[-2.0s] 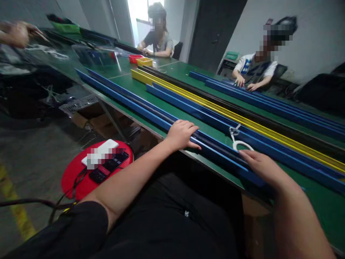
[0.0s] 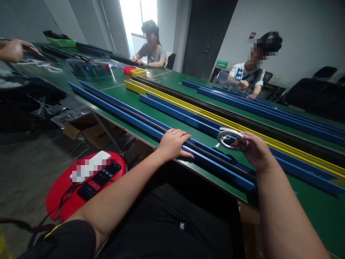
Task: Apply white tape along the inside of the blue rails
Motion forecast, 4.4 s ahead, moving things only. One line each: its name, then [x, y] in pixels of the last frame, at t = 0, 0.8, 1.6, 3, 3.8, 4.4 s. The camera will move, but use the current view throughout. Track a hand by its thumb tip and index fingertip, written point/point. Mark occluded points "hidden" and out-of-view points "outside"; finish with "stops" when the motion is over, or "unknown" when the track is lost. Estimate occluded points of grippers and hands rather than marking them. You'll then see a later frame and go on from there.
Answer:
white tape roll: [232, 140] [215, 135] [208, 141] stops
crumpled white tape strip: hidden hidden [226, 138] [232, 139] [238, 140] [243, 138]
right hand: [242, 135]/[240, 140] [229, 139]/[222, 137] [231, 139]/[233, 131] [239, 134]/[240, 128] [241, 132]/[247, 126] [255, 129]/[260, 127]

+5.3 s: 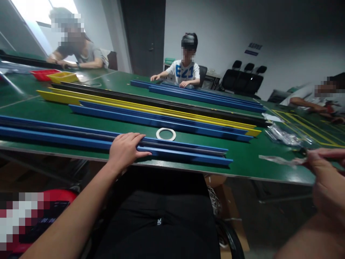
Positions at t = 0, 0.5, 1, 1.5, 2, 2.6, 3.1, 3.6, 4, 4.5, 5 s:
crumpled white tape strip: [241, 145] [338, 183] [259, 189] [259, 189] [255, 183] [250, 190] [258, 180] hidden hidden hidden hidden

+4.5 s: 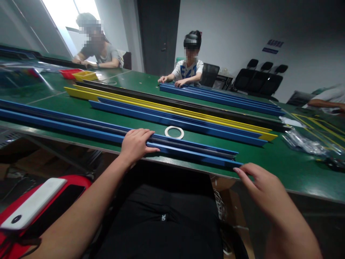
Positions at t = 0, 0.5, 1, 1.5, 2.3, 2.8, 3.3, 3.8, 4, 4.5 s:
long blue rail with black inner strip: [111, 133] [114, 136] [151, 147] [190, 157] [216, 159] [232, 165] [241, 165] [241, 167] [245, 168] [246, 166]
left hand: [159, 149]/[155, 132] [158, 148]/[155, 132] [145, 152]/[146, 133] [175, 158]/[169, 141] [154, 151]/[150, 136] [188, 159]/[180, 145] [167, 159]/[167, 141] [170, 162]/[170, 144] [177, 164]/[176, 145] [183, 161]/[178, 143]
right hand: [236, 171]/[238, 176] [187, 144]/[192, 145] [217, 154]/[217, 153] [215, 150]/[216, 156] [242, 155]/[244, 158] [198, 147]/[200, 151] [207, 152]/[207, 152] [212, 161]/[213, 153] [216, 160]/[216, 154] [202, 147]/[203, 151]

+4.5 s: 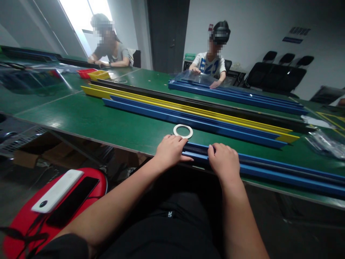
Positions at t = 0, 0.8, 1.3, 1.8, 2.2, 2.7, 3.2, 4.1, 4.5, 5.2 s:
long blue rail with black inner strip: [267, 172] [264, 170] [263, 168] [256, 167] [255, 167] [253, 165] stops
left hand: [192, 161]/[188, 142] [178, 145]/[179, 146] [177, 146]/[178, 146] [177, 147]/[178, 146] [177, 148]/[178, 146] [176, 144]/[175, 144] [176, 146]/[177, 144] stops
right hand: [213, 148]/[214, 152] [234, 148]/[232, 154] [227, 148]/[225, 152] [228, 148]/[225, 152] [228, 148]/[226, 153] [228, 147]/[226, 153] stops

